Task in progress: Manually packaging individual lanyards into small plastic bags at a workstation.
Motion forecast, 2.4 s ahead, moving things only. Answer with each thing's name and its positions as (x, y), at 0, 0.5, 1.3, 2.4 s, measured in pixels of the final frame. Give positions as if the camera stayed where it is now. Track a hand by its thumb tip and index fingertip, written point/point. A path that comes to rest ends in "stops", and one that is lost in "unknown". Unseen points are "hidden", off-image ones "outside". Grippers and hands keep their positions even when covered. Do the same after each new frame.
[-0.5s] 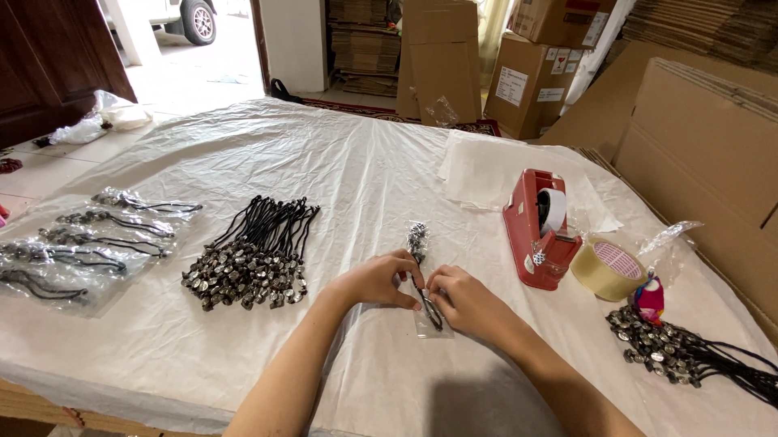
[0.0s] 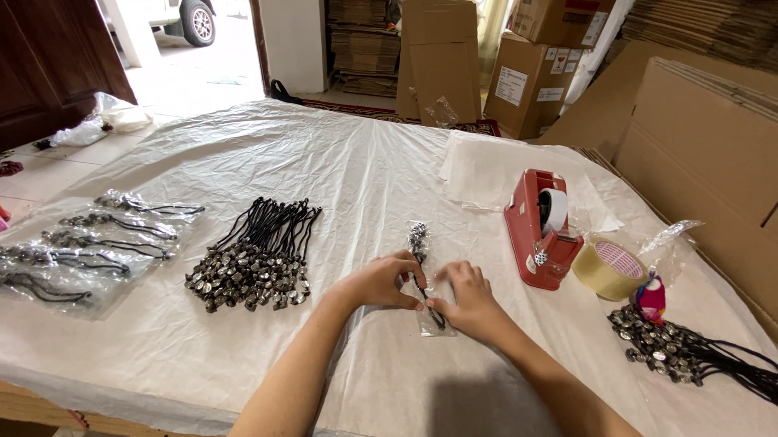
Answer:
black lanyard in clear plastic bag: (424, 279) (425, 279) (418, 259) (387, 224)
left hand: (421, 314)/(421, 289) (420, 312)/(420, 287) (398, 274)/(411, 246) (341, 203)/(326, 197)
right hand: (428, 302)/(435, 283) (429, 293)/(437, 271) (437, 299)/(428, 293) (460, 269)/(445, 271)

